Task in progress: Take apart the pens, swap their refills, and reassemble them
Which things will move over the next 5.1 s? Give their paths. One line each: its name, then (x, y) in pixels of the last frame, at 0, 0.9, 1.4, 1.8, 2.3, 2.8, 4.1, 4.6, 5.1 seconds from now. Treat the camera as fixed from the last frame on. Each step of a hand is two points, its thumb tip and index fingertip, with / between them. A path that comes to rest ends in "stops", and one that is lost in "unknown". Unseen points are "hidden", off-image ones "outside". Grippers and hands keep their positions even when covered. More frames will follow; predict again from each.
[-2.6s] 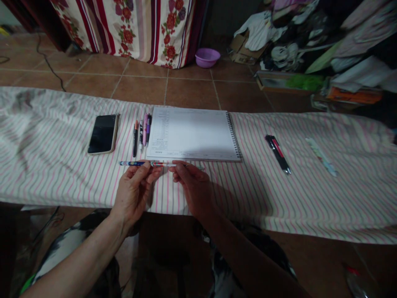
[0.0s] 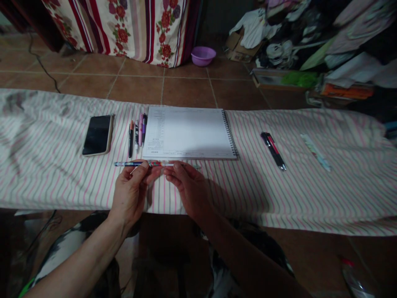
blue pen barrel: (135, 164) (142, 166) (150, 171) (153, 171) (154, 175) stops
white pen refill: (169, 164) (173, 163) (178, 165) (180, 163) (178, 164) (174, 168) (171, 170) stops
left hand: (150, 162)/(148, 165) (150, 169)/(151, 163) (159, 172)/(161, 170) (156, 178)/(158, 175) (163, 179)/(166, 170) (164, 180)/(164, 173) (163, 177)/(163, 174) stops
right hand: (175, 163)/(172, 165) (175, 163)/(172, 162) (170, 168)/(170, 164) (172, 167)/(171, 163) (169, 170)/(167, 166) (176, 165)/(173, 165) (172, 172)/(169, 173) (176, 168)/(171, 163) (172, 170)/(167, 166)

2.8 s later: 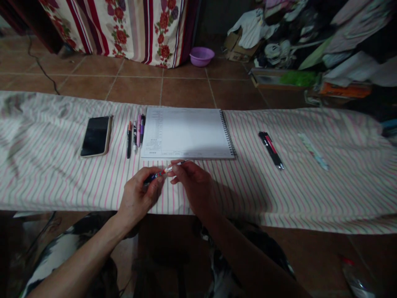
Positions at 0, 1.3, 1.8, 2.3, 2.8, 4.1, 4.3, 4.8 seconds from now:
right hand: (174, 166)/(171, 166) (169, 172)/(166, 174) (174, 168)/(169, 163) (170, 170)/(164, 167) (173, 168)/(169, 164) (172, 168)/(169, 167) stops

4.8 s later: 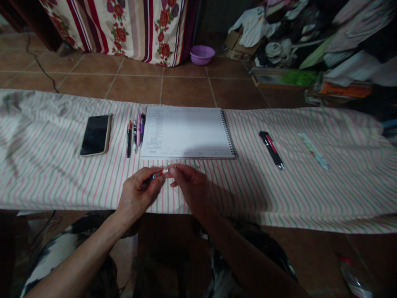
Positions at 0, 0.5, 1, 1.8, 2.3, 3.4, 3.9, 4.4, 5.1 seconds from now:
blue pen barrel: (153, 177) (151, 176) (151, 174) (155, 172) (156, 173) (161, 170) (162, 172) (154, 173) (153, 173)
left hand: (162, 179)/(164, 171) (161, 177)/(162, 171) (156, 174)/(155, 170) (158, 176)/(158, 171) (159, 177)/(158, 171) (164, 173)/(168, 164) (168, 175)/(173, 165) stops
right hand: (171, 169)/(167, 168) (175, 166)/(174, 162) (191, 169)/(188, 167) (185, 173)/(180, 171) (184, 172)/(178, 170) (184, 167)/(183, 163) (185, 167)/(181, 164) stops

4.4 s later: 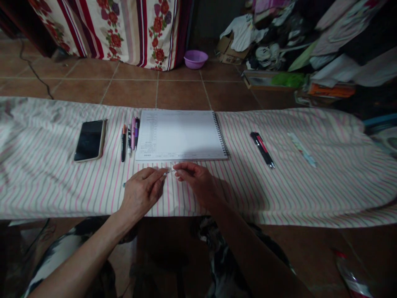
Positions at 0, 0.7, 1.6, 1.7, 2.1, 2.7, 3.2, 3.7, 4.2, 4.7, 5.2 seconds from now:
right hand: (177, 171)/(175, 168) (177, 172)/(174, 169) (177, 173)/(173, 170) (177, 173)/(173, 170) (175, 173)/(172, 169) (173, 175)/(170, 171) (172, 176)/(169, 173) (172, 177)/(169, 173) (172, 177)/(169, 173) (172, 176)/(169, 175) (181, 168)/(180, 165)

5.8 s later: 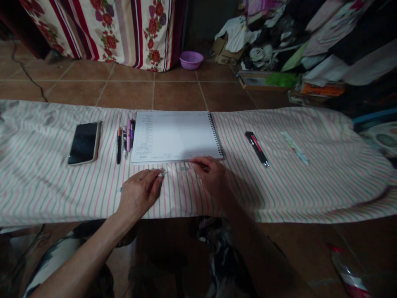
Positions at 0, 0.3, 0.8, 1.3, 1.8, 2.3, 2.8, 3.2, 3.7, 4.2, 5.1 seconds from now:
clear pen tip section: hidden (188, 169) (180, 171) (176, 172) (175, 173) stops
right hand: (194, 164)/(191, 161) (186, 171)/(182, 168) (180, 172)/(175, 169) (178, 173)/(172, 171) (177, 173)/(171, 171) stops

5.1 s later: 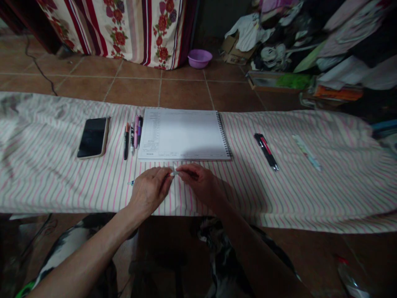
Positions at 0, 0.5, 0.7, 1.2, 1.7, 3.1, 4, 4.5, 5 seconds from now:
blue pen barrel: (152, 177) (152, 177) (152, 177) (153, 176) (154, 177) (154, 177) (154, 167) stops
left hand: (172, 178)/(171, 174) (172, 178)/(172, 173) (173, 178)/(172, 173) (173, 177)/(172, 173) (174, 178)/(174, 173) (174, 178)/(172, 172) (168, 168)/(170, 171) (162, 168)/(165, 167) (161, 168)/(164, 166)

